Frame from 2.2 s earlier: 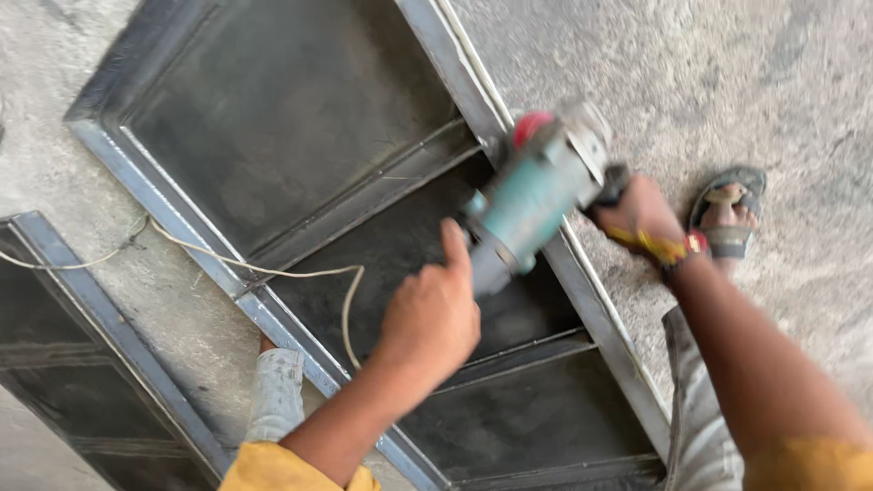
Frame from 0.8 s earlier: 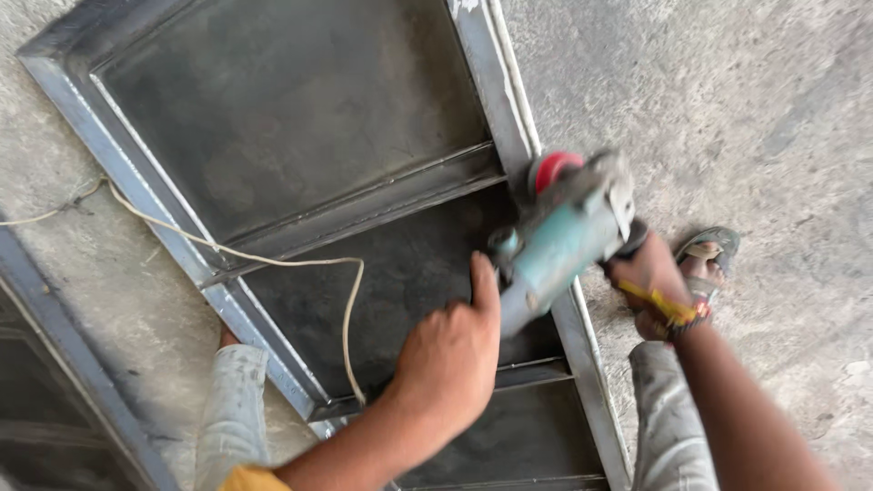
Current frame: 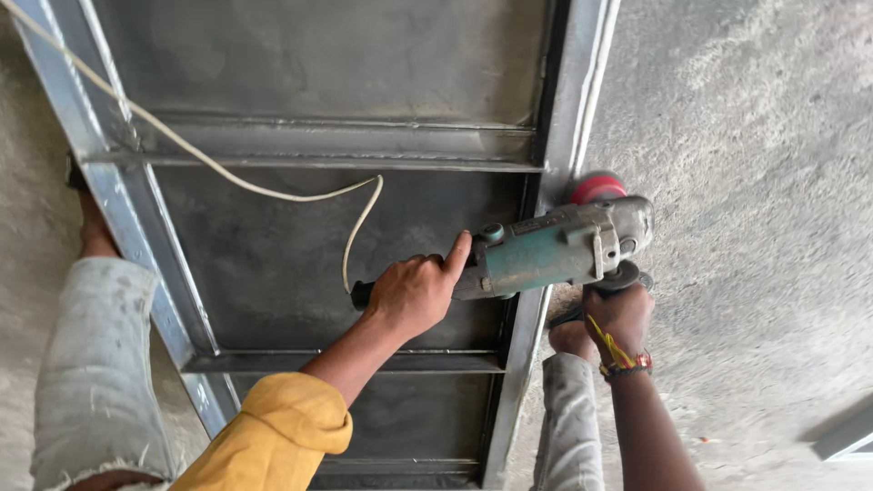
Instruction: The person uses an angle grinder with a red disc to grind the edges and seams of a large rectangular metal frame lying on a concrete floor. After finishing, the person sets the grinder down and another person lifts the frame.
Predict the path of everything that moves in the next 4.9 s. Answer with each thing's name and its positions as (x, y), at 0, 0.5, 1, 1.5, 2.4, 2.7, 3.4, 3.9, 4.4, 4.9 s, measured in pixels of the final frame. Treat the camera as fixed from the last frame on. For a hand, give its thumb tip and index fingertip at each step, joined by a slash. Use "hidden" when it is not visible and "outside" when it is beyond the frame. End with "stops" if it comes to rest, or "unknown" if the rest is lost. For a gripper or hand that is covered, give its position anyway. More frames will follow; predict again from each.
teal angle grinder with red disc: (543, 254) (538, 232) (543, 212) (557, 114) outside (576, 2) (547, 204) (495, 321) (390, 329) (350, 320)
left hand: (436, 278)/(458, 232) (427, 266)/(448, 215) (434, 256)/(451, 201) (448, 181)/(449, 115) (476, 53)/outside (466, 117)/(454, 18) (451, 261)/(458, 193) (399, 341)/(426, 299) (299, 397)/(309, 310) (198, 368)/(234, 269)
right hand: (589, 284)/(600, 279) (591, 263)/(597, 266) (597, 230)/(613, 222) (621, 128)/(643, 123) outside (647, 22)/(668, 19) (604, 220)/(619, 214) (538, 341)/(551, 327) (462, 357)/(481, 336) (418, 368)/(447, 350)

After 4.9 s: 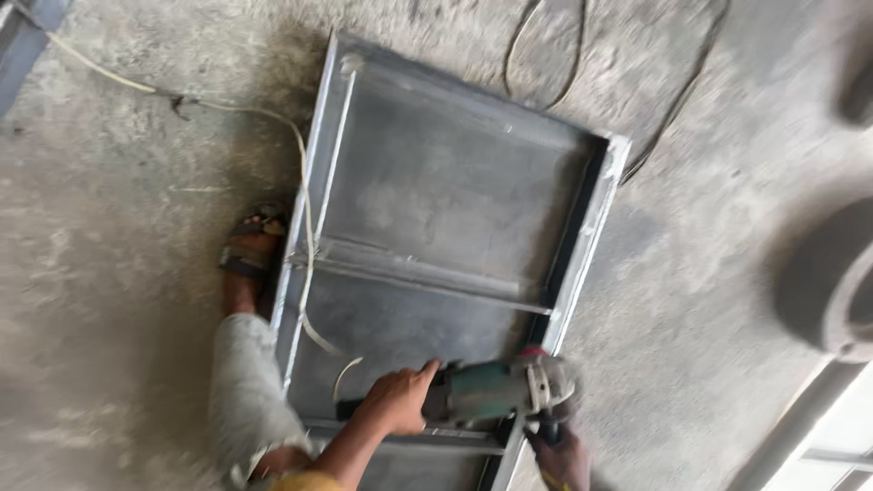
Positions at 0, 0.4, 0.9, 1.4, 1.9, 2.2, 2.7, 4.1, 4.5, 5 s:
teal angle grinder with red disc: (491, 390) (445, 346) (448, 342) (521, 340) (533, 335) (550, 326) (552, 326) (543, 359) (540, 394) (543, 360)
left hand: (414, 415)/(435, 354) (403, 399)/(401, 336) (398, 398)/(392, 334) (467, 359)/(484, 298) (477, 336)/(495, 296) (493, 324)/(503, 293) (495, 331)/(503, 300) (499, 349)/(508, 317) (494, 375)/(507, 346) (504, 347)/(514, 319)
right hand: (526, 427)/(539, 416) (507, 380)/(523, 365) (503, 353)/(510, 361) (565, 379)/(564, 381) (572, 365)/(572, 367) (577, 343)/(584, 340) (575, 346)/(579, 343) (557, 386)/(564, 380) (544, 425)/(552, 412) (553, 389)/(560, 381)

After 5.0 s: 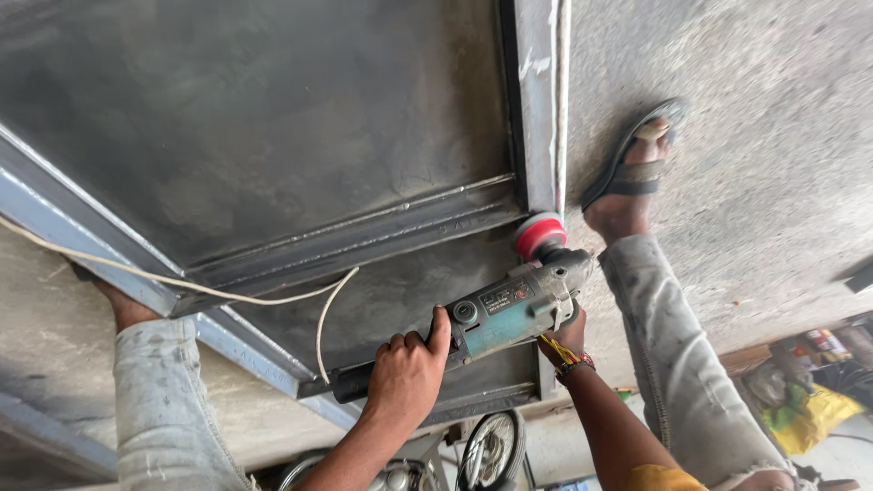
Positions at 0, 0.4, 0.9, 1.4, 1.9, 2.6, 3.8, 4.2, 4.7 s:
teal angle grinder with red disc: (502, 311) (497, 331) (495, 289) (494, 246) (489, 225) (491, 210) (444, 237) (453, 200) (531, 149)
left hand: (431, 350)/(439, 304) (425, 376)/(429, 328) (418, 351)/(419, 299) (410, 323)/(402, 265) (399, 303)/(393, 243) (399, 288)/(387, 227) (369, 325)/(353, 240) (350, 291)/(354, 188) (432, 258)/(458, 138)
right hand: (531, 315)/(541, 299) (527, 329)/(539, 314) (538, 281)/(548, 270) (537, 234)/(550, 223) (541, 215)/(552, 204) (543, 198)/(561, 187) (523, 238)/(539, 224) (522, 231)/(542, 204) (565, 196)/(575, 179)

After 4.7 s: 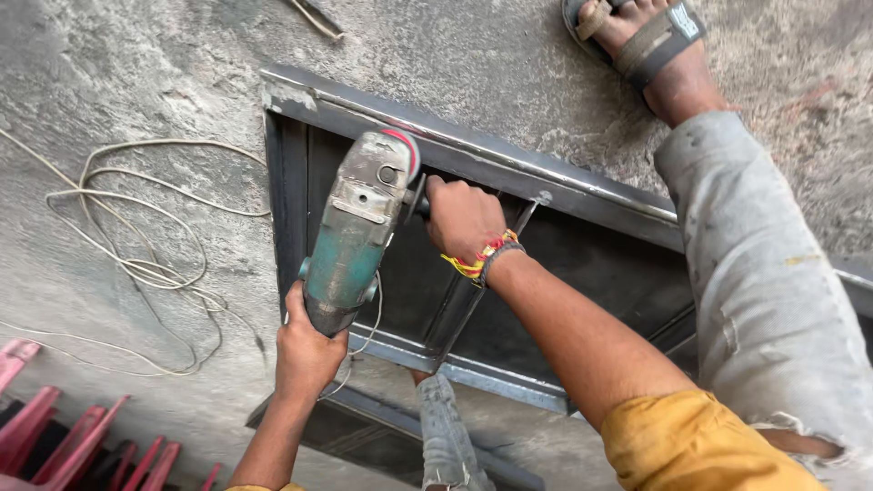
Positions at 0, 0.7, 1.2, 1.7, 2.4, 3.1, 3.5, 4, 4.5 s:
teal angle grinder with red disc: (353, 235) (383, 231) (421, 250) (310, 210) (453, 265) (275, 201) (264, 196) (275, 187) (291, 199)
left hand: (342, 323)/(298, 274) (341, 330)/(309, 263) (356, 328)/(340, 255) (291, 310)/(251, 249) (397, 347)/(373, 282) (266, 301)/(215, 243) (266, 289)/(214, 238) (271, 290)/(221, 240) (288, 299)/(238, 253)
right hand: (432, 219)/(440, 198) (466, 237)/(478, 216) (499, 261)/(514, 238) (404, 209)/(418, 186) (525, 271)/(539, 250) (363, 190)/(374, 169) (355, 179)/(360, 161) (364, 181)/(369, 162) (373, 188)/(378, 166)

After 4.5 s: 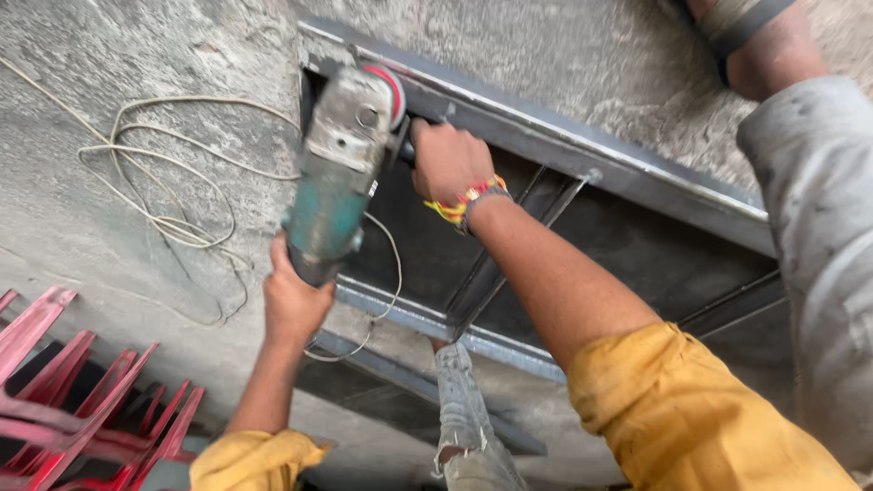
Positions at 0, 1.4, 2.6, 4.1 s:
teal angle grinder with red disc: (338, 177) (338, 153) (324, 152) (427, 207)
left hand: (333, 278)/(285, 231) (339, 229)/(290, 199) (329, 222)/(278, 195) (411, 263)/(375, 223)
right hand: (423, 168)/(429, 145) (408, 157)/(409, 127) (390, 150)/(389, 119) (487, 202)/(490, 168)

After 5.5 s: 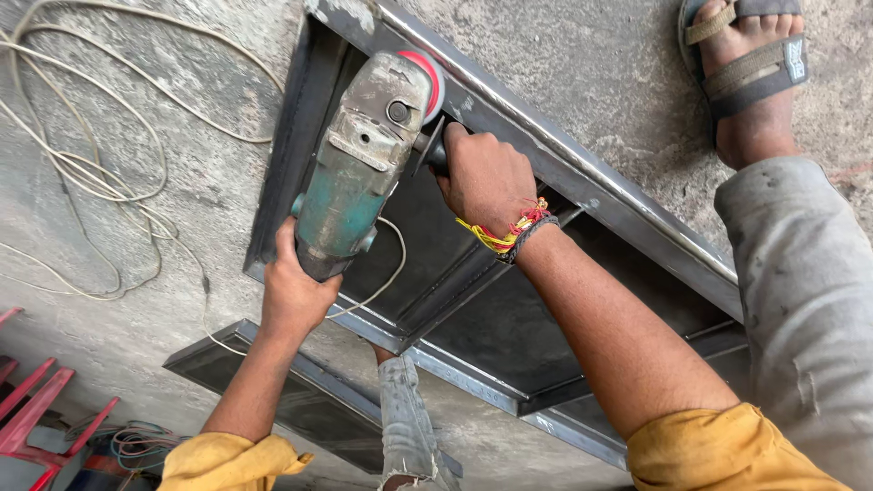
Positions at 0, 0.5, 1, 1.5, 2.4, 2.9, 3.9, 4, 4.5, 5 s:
teal angle grinder with red disc: (355, 170) (375, 183) (369, 174) (375, 185) (357, 149) (349, 157) (309, 140) (311, 140) (322, 142) (352, 158)
left hand: (338, 270)/(293, 214) (343, 279)/(300, 221) (354, 268)/(310, 218) (357, 269)/(312, 220) (340, 241)/(293, 188) (332, 254)/(282, 195) (293, 249)/(243, 186) (293, 249)/(245, 184) (273, 249)/(234, 172) (288, 254)/(260, 177)
right hand: (436, 176)/(460, 155) (457, 198)/(478, 176) (452, 186)/(468, 161) (455, 198)/(470, 175) (444, 163)/(461, 136) (434, 171)/(452, 139) (402, 151)/(421, 125) (405, 153)/(426, 127) (416, 172)/(439, 148) (434, 192)/(460, 177)

